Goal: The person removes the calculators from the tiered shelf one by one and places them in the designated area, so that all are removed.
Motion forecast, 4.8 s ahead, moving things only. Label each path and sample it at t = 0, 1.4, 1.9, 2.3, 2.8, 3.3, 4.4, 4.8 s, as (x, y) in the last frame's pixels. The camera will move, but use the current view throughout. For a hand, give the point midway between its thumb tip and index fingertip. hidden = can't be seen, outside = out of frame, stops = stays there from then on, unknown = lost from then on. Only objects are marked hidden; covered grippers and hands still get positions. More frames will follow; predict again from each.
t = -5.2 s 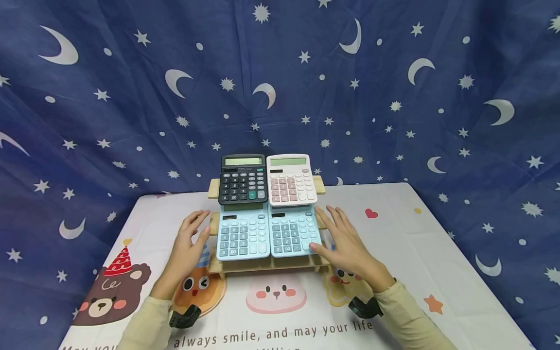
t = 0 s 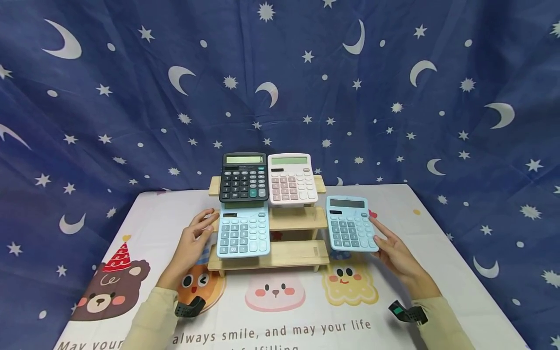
right hand: (370, 226) (359, 220) (359, 222) (359, 220) (362, 220) (362, 221) (347, 217) (337, 219)

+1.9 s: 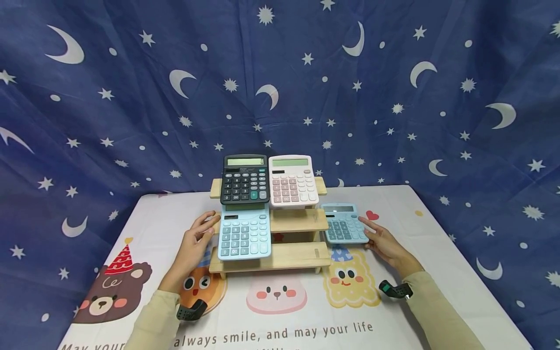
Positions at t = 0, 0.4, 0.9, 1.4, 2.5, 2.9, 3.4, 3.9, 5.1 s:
right hand: (360, 223) (360, 221) (364, 221) (364, 222) (348, 218) (338, 221) (322, 228) (301, 239) (268, 236)

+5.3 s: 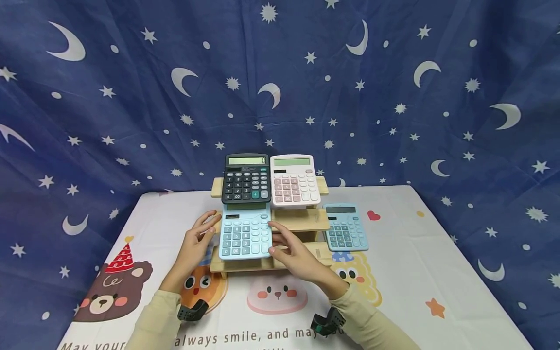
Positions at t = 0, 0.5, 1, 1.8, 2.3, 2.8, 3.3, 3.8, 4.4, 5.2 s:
light blue calculator: (246, 231) (246, 232) (246, 232) (248, 233) (257, 239) (265, 247) (278, 253) (291, 257) (310, 253) (339, 236)
right hand: (268, 235) (267, 233) (268, 232) (270, 234) (279, 241) (287, 248) (302, 254) (318, 257) (336, 253) (364, 240)

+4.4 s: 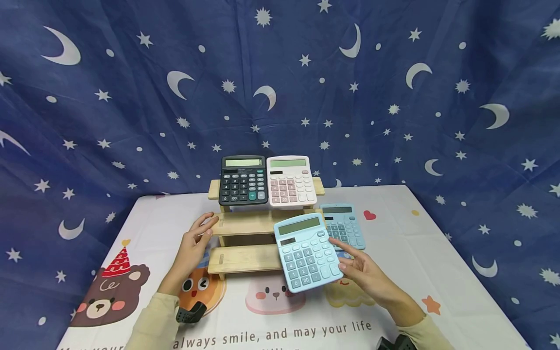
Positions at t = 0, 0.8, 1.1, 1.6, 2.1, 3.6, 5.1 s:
light blue calculator: (307, 253) (336, 236) (345, 231) (355, 225) (363, 222) (381, 221) (380, 224)
right hand: (332, 252) (360, 239) (370, 235) (380, 230) (386, 227) (401, 225) (402, 227)

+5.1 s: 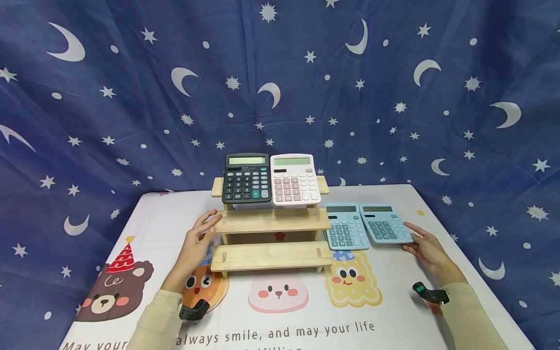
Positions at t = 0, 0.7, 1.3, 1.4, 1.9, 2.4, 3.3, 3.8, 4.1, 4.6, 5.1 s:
right hand: (407, 227) (408, 225) (406, 222) (405, 220) (394, 214) (380, 212) (355, 208) (344, 205) (339, 205) (329, 201) (322, 195)

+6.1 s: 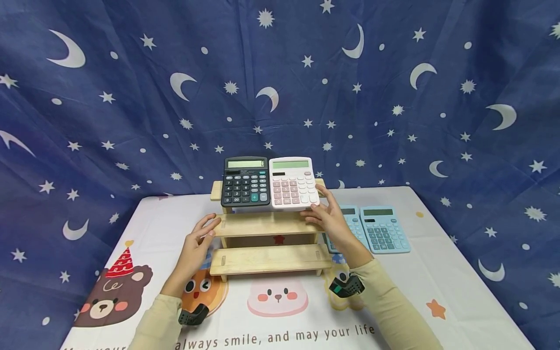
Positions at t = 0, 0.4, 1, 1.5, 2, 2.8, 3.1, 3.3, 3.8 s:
white and pink calculator: (293, 183) (294, 183) (297, 183) (302, 186) (311, 192) (324, 207) (330, 211) (335, 214) (347, 220)
right hand: (313, 193) (313, 194) (318, 195) (325, 199) (334, 206) (349, 222) (355, 226) (359, 229) (372, 236)

